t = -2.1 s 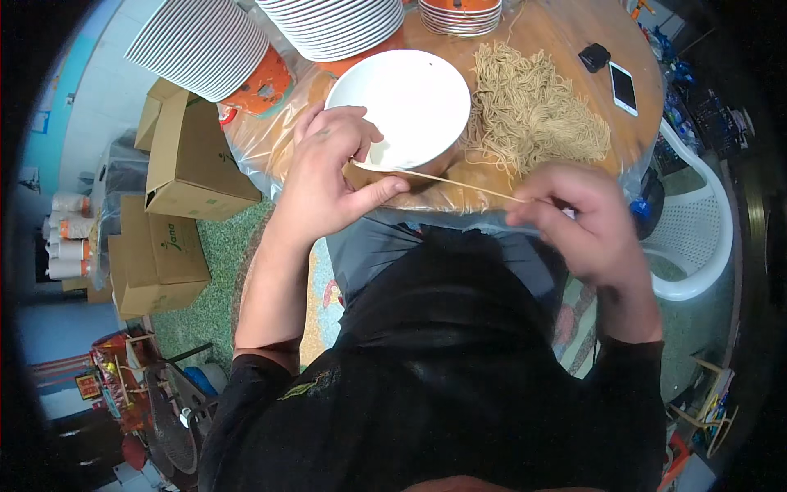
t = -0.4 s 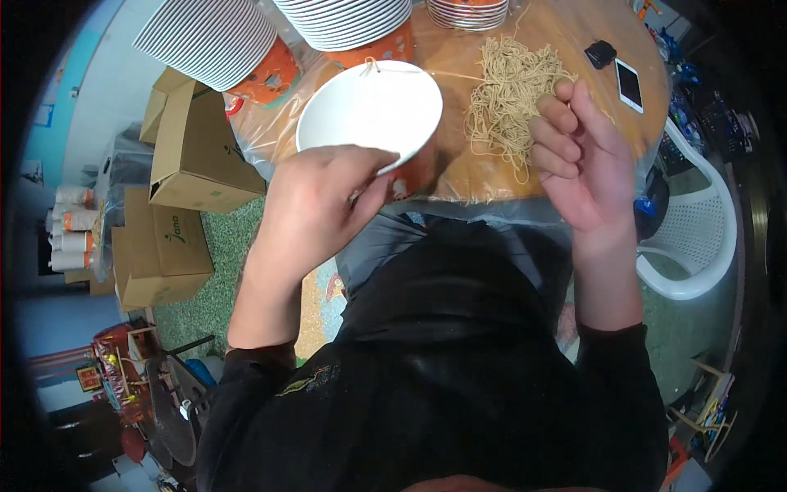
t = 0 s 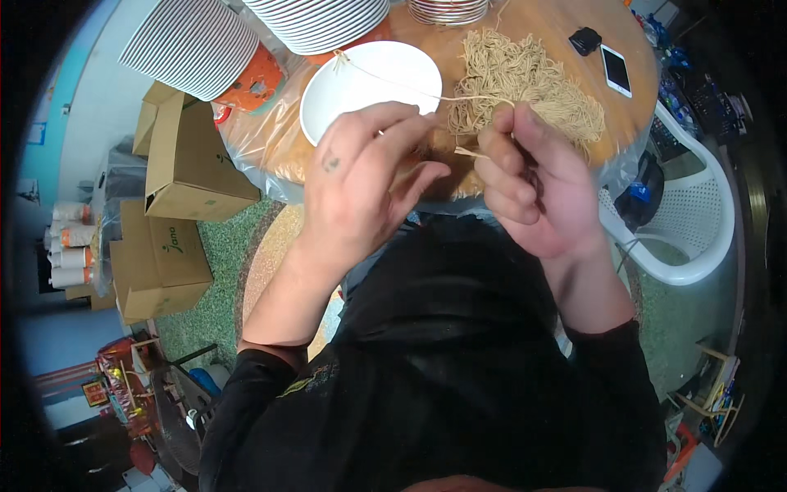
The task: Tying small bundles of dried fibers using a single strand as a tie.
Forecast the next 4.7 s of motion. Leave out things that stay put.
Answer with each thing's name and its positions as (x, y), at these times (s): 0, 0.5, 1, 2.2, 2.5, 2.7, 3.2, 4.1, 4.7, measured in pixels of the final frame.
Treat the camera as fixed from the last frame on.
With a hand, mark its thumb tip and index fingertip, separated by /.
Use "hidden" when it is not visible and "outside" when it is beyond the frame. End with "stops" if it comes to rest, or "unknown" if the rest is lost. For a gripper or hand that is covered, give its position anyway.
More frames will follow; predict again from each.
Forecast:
orange paper bucket with white interior: (371, 93) (371, 93) (371, 93) (390, 93) (391, 90) (389, 90) (411, 87) (398, 89) (396, 88)
tan twine strand: (443, 97) (451, 137) (418, 150) (441, 123) (442, 123) (442, 123) (444, 129) (441, 128) (437, 127)
left hand: (439, 165)/(429, 118) (429, 200)/(439, 185) (407, 216)/(415, 200) (411, 133)/(420, 132) (412, 133)/(419, 130) (411, 131)/(419, 130) (417, 163)/(433, 127) (410, 130)/(411, 122) (410, 133)/(416, 127)
right hand: (532, 104)/(496, 118) (490, 145)/(488, 130) (431, 202)/(435, 187) (434, 157)/(439, 154) (432, 157)/(438, 154) (430, 157)/(436, 153) (440, 167)/(444, 162) (436, 156)/(442, 152) (429, 152)/(437, 148)

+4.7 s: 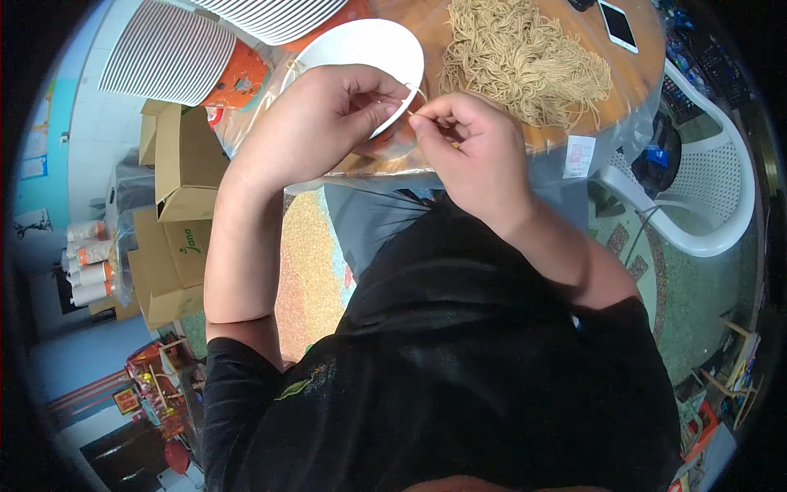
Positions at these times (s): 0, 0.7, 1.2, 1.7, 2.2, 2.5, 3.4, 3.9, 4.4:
orange paper bucket with white interior: (366, 61) (367, 58) (345, 44) (354, 47) (362, 46) (362, 43) stops
tan twine strand: (422, 97) (435, 64) (402, 87) (407, 84) (426, 79) (429, 73) (432, 89) stops
left hand: (392, 106)/(400, 100) (400, 105)/(398, 107) (390, 85)/(389, 88) (399, 88)/(389, 87) (405, 102)/(414, 86) (412, 101)/(419, 86) (418, 108)/(429, 90) (417, 101)/(412, 90) (416, 107)/(408, 94)
right hand: (416, 125)/(425, 120) (445, 77)/(453, 63) (416, 90)/(406, 86) (411, 92)/(418, 72) (426, 86)/(435, 71) (428, 93)/(434, 55) (432, 100)/(445, 35) (447, 91)/(444, 66) (444, 84)/(445, 77)

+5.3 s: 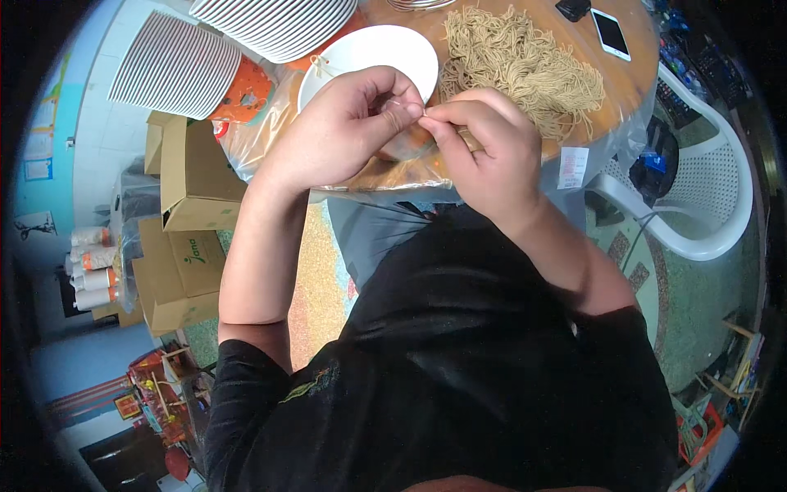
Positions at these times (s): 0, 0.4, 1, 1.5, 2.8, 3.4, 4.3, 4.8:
orange paper bucket with white interior: (370, 59) (382, 78) (384, 83) (384, 83) (361, 68) (362, 73) (370, 63) (383, 100)
tan twine strand: (424, 111) (422, 127) (404, 96) (432, 63) (427, 106) (431, 119) (434, 128) (441, 128)
left hand: (418, 108)/(418, 112) (411, 96)/(410, 69) (394, 79)/(389, 48) (417, 70)/(432, 49) (429, 109)/(425, 110) (419, 95)/(435, 80) (425, 98)/(416, 98) (413, 163)/(392, 134)
right hand: (429, 123)/(441, 115) (428, 140)/(437, 133) (424, 89)/(423, 79) (423, 99)/(420, 101) (446, 118)/(443, 106) (444, 111)/(449, 108) (451, 141)/(461, 138) (459, 139)/(496, 83)

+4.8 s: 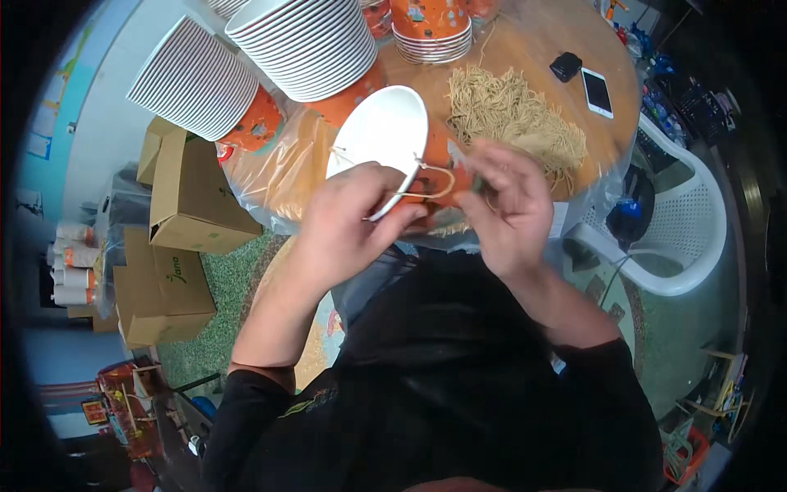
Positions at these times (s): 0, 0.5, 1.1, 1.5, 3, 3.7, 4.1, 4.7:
orange paper bucket with white interior: (396, 154) (462, 94) outside outside (413, 8) stops
tan twine strand: (445, 184) (377, 134) hidden hidden hidden hidden hidden hidden
orange paper bucket with white interior: (280, 10) (280, 10) (280, 10) (280, 10) outside (418, 127) (365, 141) (356, 145)
left hand: (419, 214)/(403, 186) (419, 182)/(384, 141) (415, 173)/(394, 152) (412, 175)/(395, 158) (403, 164)/(362, 120) (378, 133)/(378, 110) (302, 129)/(316, 118) (369, 200)/(371, 187)
right hand: (460, 195)/(496, 148) (477, 145)/(531, 69) outside outside outside (450, 170)/(462, 154) (410, 189)/(407, 175) (482, 140)/(483, 132)

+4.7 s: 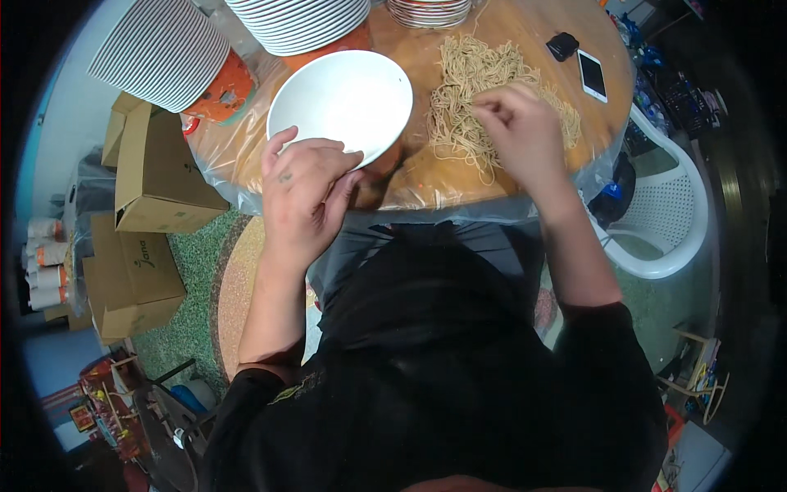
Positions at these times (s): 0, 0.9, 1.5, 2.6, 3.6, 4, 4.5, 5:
tan twine strand: (472, 111) (409, 203) (393, 228) (460, 180) (464, 176) (457, 158) (402, 155) (391, 146)
left hand: (355, 173)/(359, 159) (410, 226)/(406, 202) (393, 223)/(379, 226) (431, 160)/(406, 118) (492, 353)/(521, 331) (407, 166)/(394, 118) (368, 171)/(367, 141) (373, 141)/(376, 129)
right hand: (479, 112)/(481, 104) (418, 209)/(420, 203) (400, 231)/(408, 226) (483, 141)/(477, 138) (481, 138)/(474, 137) (461, 133)/(454, 132) (412, 160)/(408, 153) (400, 151)/(398, 149)

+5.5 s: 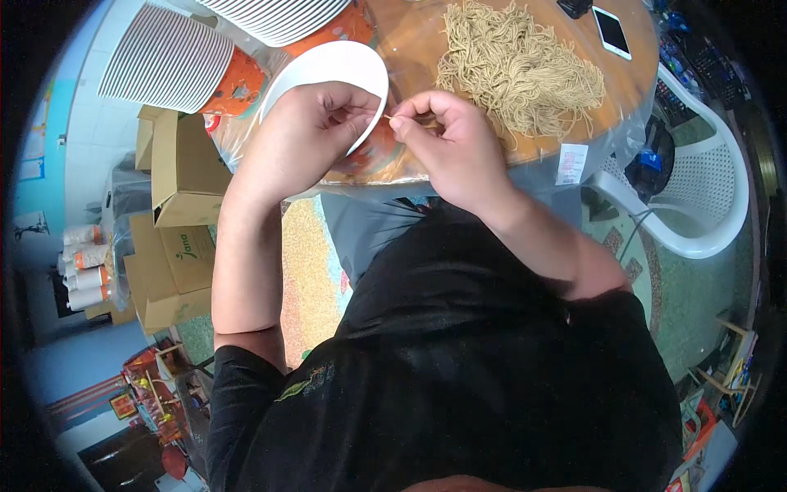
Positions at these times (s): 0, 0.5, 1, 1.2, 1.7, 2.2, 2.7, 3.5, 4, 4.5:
tan twine strand: (387, 117) (386, 119) (391, 118) (388, 117) (398, 133) (393, 104) (377, 87) (369, 84) (364, 86) (360, 104)
left hand: (365, 117)/(371, 109) (371, 116)/(368, 113) (384, 116)/(374, 130) (387, 116)/(382, 122) (371, 114)/(369, 116) (375, 117)/(371, 118) (376, 118)/(372, 120) (376, 125)/(375, 104) (370, 116)/(366, 95) (371, 109)/(371, 109)
right hand: (394, 122)/(395, 119) (392, 121)/(395, 121) (391, 125)/(395, 122) (389, 129)/(395, 124) (415, 146)/(417, 133) (423, 79)/(439, 79) (425, 6)/(424, 0) (372, 41)/(376, 32) (362, 45)/(370, 36) (358, 51)/(343, 27)

